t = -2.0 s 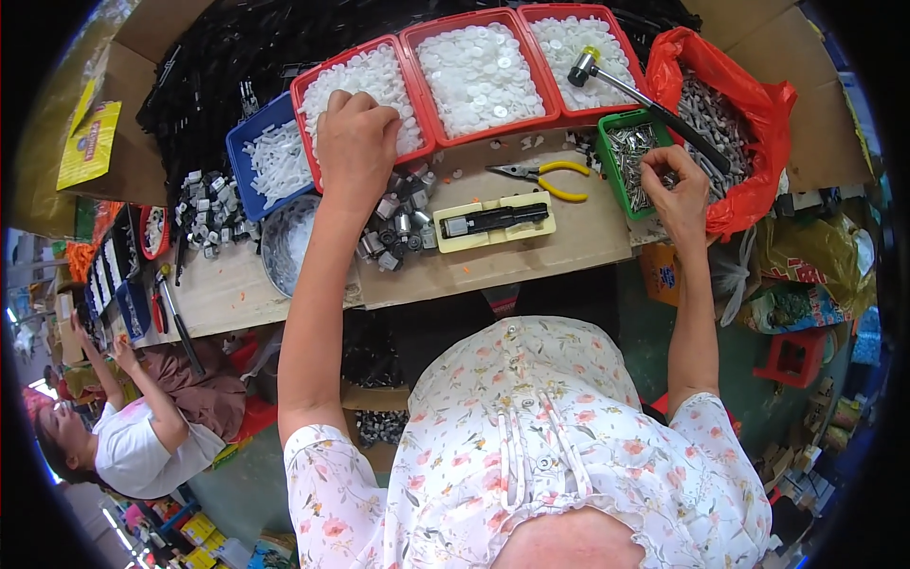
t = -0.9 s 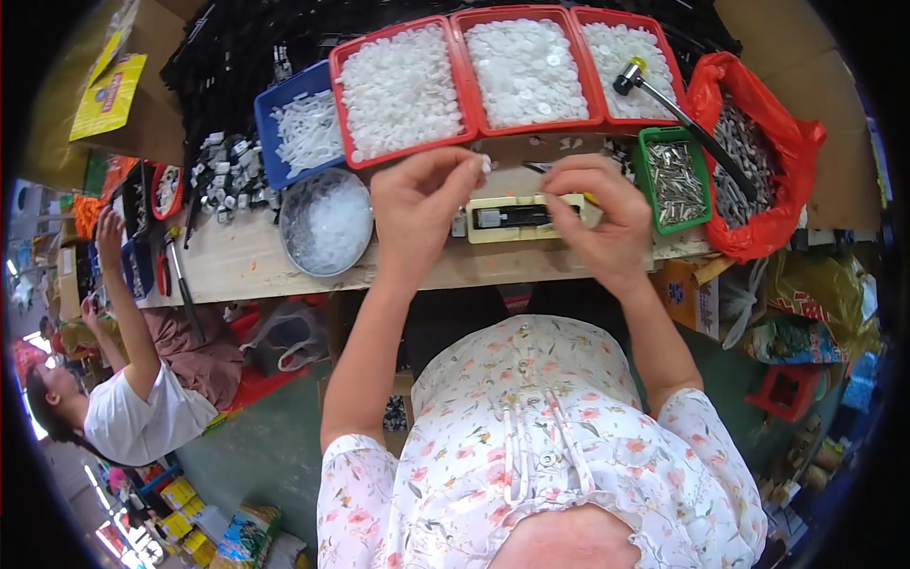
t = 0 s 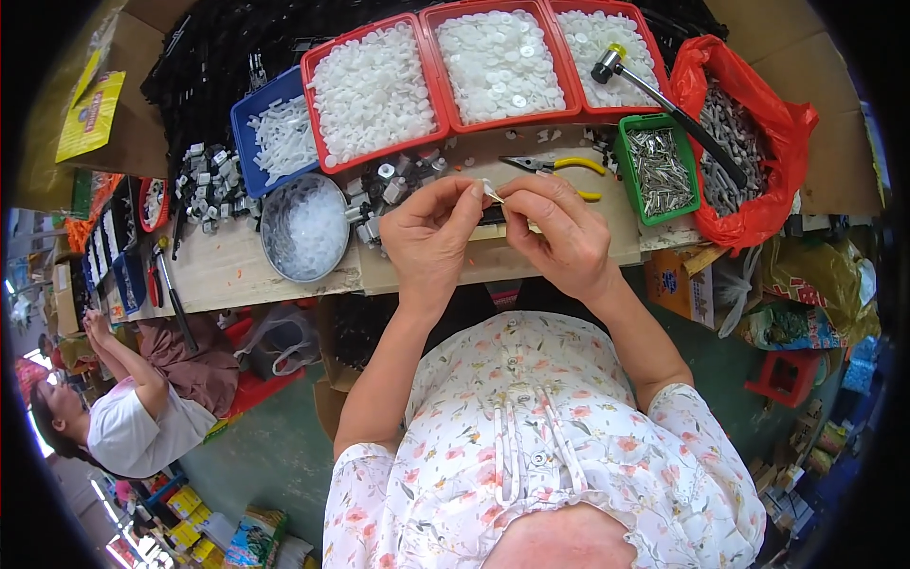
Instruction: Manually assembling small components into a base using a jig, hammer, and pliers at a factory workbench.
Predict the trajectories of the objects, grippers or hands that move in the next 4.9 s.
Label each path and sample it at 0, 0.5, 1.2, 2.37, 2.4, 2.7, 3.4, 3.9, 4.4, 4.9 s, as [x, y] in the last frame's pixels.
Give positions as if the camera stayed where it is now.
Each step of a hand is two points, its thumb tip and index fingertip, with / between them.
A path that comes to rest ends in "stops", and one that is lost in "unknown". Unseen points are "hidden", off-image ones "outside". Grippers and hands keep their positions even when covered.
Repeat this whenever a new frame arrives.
small white plastic gear: [488, 189] [490, 193] [491, 221] [488, 216] [488, 215] [487, 214] [487, 214] [487, 214] hidden hidden
thin metal pin: [498, 198] [494, 199] [495, 220] hidden hidden hidden hidden hidden hidden hidden
thin metal pin: hidden hidden hidden hidden hidden hidden [631, 152] [602, 140] [532, 140] [517, 154]
left hand: [475, 189]/[477, 179] [477, 195]/[477, 187] [497, 238]/[488, 206] [488, 241]/[485, 219] [489, 241]/[485, 219] [479, 128]/[481, 120] [489, 91]/[490, 87] [487, 82]/[497, 73] [516, 140]/[519, 131] [506, 156]/[506, 141]
right hand: [514, 207]/[512, 199] [508, 207]/[504, 200] [506, 220]/[502, 210] [633, 170]/[634, 158] [652, 166]/[653, 154] [658, 168]/[660, 161] [635, 158]/[637, 151] [607, 145]/[609, 137] [541, 154]/[544, 142] [533, 168]/[530, 159]

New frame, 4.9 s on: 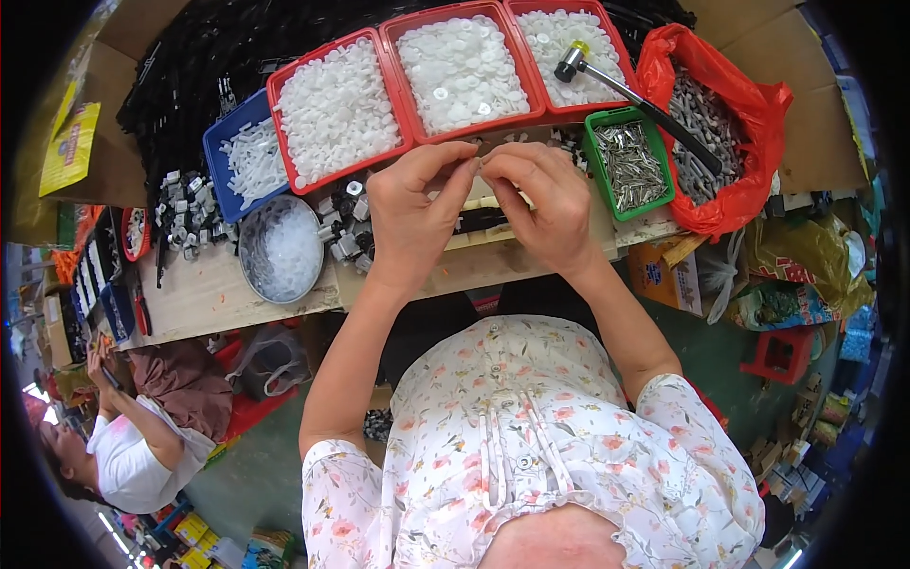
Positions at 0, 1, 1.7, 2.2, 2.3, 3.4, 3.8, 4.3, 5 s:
white plastic disc gear: [476, 162] [473, 211] [466, 222] [461, 224] [460, 223] hidden hidden hidden [458, 229]
thin metal pin: [481, 161] [475, 212] [469, 220] [468, 223] [468, 223] hidden hidden hidden hidden
left hand: [470, 164]/[469, 149] [468, 233]/[462, 206] [460, 242]/[456, 221] [464, 254]/[466, 238] [463, 252]/[465, 236] [455, 258]/[462, 231] [449, 259]/[462, 231] [471, 254]/[473, 230] [534, 43]/[532, 40]
right hand: [498, 174]/[493, 166] [488, 215]/[488, 205] [480, 225]/[480, 214] [481, 226]/[480, 217] [482, 227]/[482, 218] [485, 225]/[480, 214] [487, 232]/[474, 214] [620, 155]/[622, 139] [637, 152]/[639, 145]

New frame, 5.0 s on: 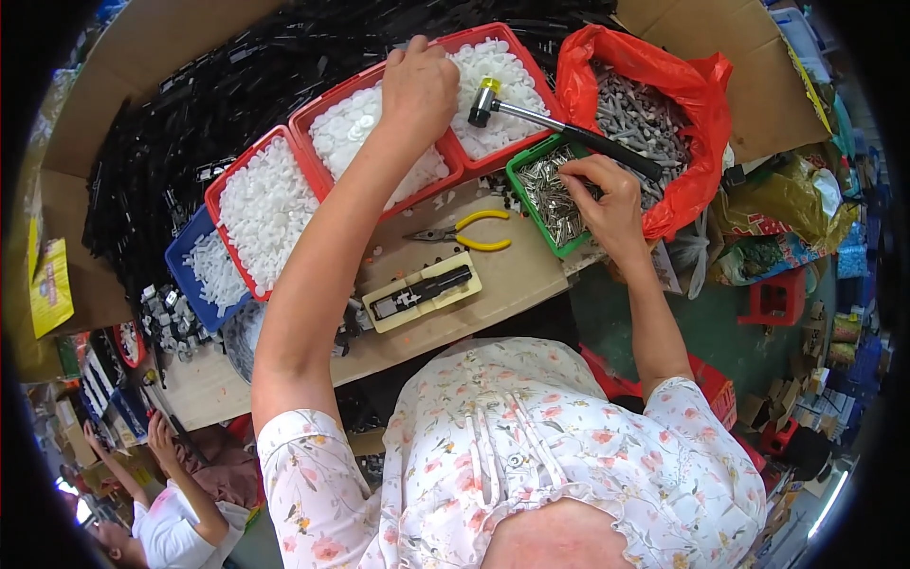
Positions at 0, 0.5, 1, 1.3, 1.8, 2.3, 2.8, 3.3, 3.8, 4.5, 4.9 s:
white plastic round gear: hidden [478, 180] [442, 216] [447, 241] [438, 274] [420, 287] stops
thin metal pin: [560, 172] [489, 179] [450, 213] [450, 238] [443, 272] [425, 283] [423, 286] hidden hidden hidden hidden
left hand: [445, 87]/[443, 84] [472, 177]/[474, 180] [443, 210]/[450, 215] [437, 226]/[445, 238] [451, 288]/[430, 253] [418, 305]/[398, 279] [429, 319]/[426, 300] [427, 316]/[422, 297] [429, 323]/[420, 303] [216, 232]/[214, 221] [206, 238]/[202, 234]
right hand: [569, 177]/[569, 169] [501, 185]/[498, 175] [465, 223]/[459, 212] [470, 242]/[462, 234] [455, 276]/[452, 268] [442, 283]/[437, 276] [439, 287]/[434, 278] [443, 301]/[425, 287] [636, 126]/[629, 115] [666, 125]/[650, 101] [670, 124]/[657, 97]

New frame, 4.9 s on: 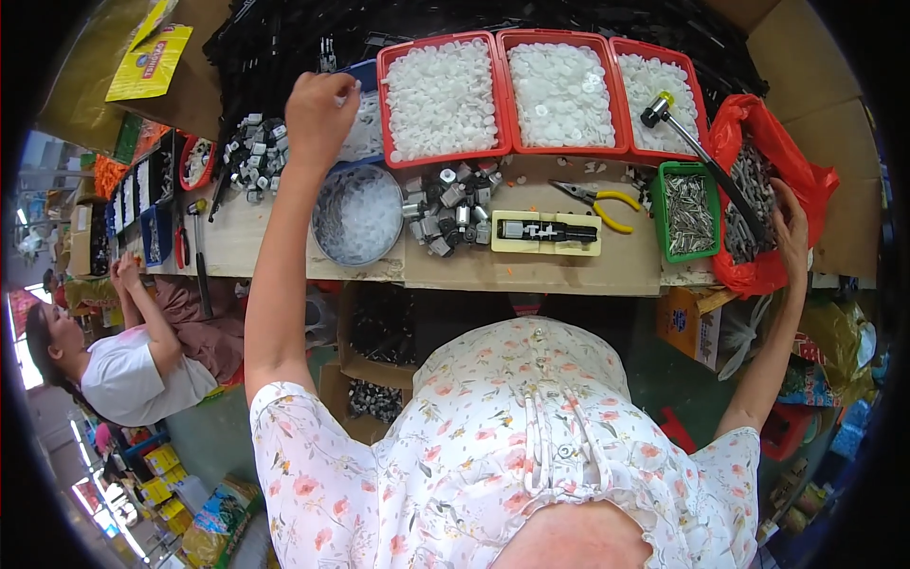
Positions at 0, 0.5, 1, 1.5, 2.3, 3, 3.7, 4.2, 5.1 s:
white plastic stick: [351, 94] [348, 181] [354, 177] [411, 175] [552, 202] [564, 220] [566, 233] [557, 227] [549, 233]
gray lever piece: hidden hidden hidden [777, 205] [607, 227] [600, 234] [598, 236] [591, 234] [575, 236]
left hand: [353, 92]/[351, 86] [339, 185]/[341, 171] [338, 181]/[343, 167] [414, 178]/[413, 158] [549, 204]/[549, 189] [564, 218]/[566, 204] [563, 239]/[582, 212] [558, 233]/[558, 222] [549, 237]/[551, 221]
right hand: [777, 207]/[776, 181] [771, 214]/[766, 187] [768, 221]/[767, 207] [792, 205]/[788, 199] [615, 237]/[609, 215] [618, 243]/[611, 231] [620, 233]/[609, 227] [603, 254]/[604, 231] [587, 255]/[589, 232]

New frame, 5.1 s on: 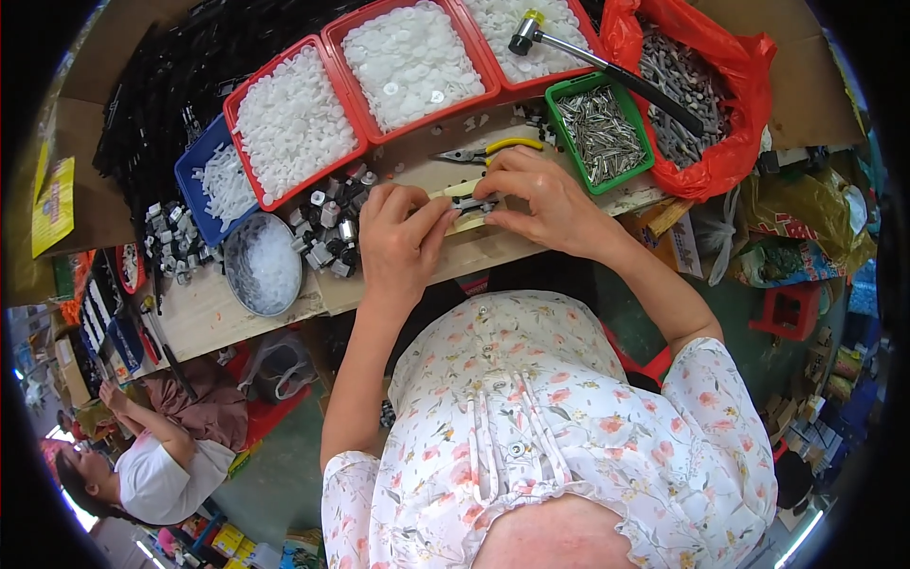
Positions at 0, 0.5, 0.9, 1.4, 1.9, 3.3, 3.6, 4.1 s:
mallet with yellow and black head: [609, 68] [609, 68] [609, 68] [609, 68] [609, 68] [609, 68] [611, 69] [586, 168]
black plastic cover: hidden hidden hidden hidden [393, 41] [449, 210] [453, 199] [453, 199]
left hand: [448, 216]/[442, 200] [448, 218]/[448, 206] [447, 216]/[445, 204] [439, 224]/[429, 202] [366, 172]/[360, 148] [430, 229]/[427, 207] stops
right hand: [497, 219]/[490, 195] [494, 214]/[488, 193] [498, 160]/[488, 133] outside [434, 34]/[431, 24] [454, 224]/[440, 193] [576, 56]/[579, 40] [568, 178]/[567, 167]

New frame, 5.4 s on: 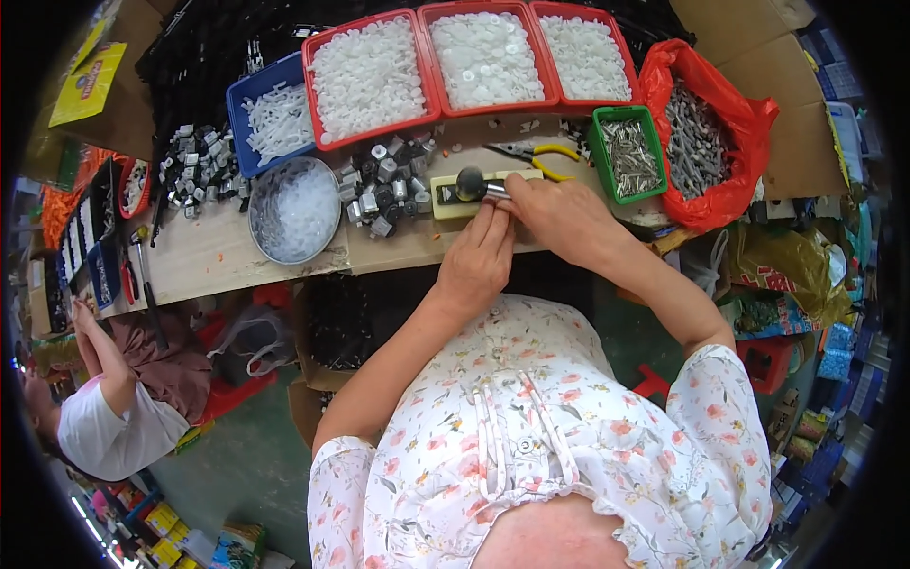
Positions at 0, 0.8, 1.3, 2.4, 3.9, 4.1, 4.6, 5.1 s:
mallet with yellow and black head: [520, 195] [565, 210] [625, 189] [663, 109] stops
yellow-handled pliers: [530, 156] [530, 156] [530, 156] [534, 156] [569, 187] [567, 192] [554, 193] [549, 227]
black plastic base housing: [476, 193] [476, 193] [476, 193] [472, 168] [500, 200] [504, 204] [489, 206] [492, 266]
black plastic cover: [481, 189] [481, 189] [481, 189] [463, 162] [490, 200] [495, 206] [482, 208] [477, 274]
left hand: [502, 247]/[504, 217] [486, 223]/[490, 194] [491, 216]/[491, 192] [498, 151]/[482, 145] [543, 210]/[516, 195] [544, 218]/[519, 195] [510, 209]/[498, 196] [490, 233]/[511, 272]
right hand: [516, 206]/[521, 191] [551, 211]/[571, 206] [598, 187]/[620, 191] [548, 174]/[548, 156] [593, 208]/[581, 191] [584, 207]/[585, 199] [573, 209]/[572, 203] [565, 235]/[566, 226]

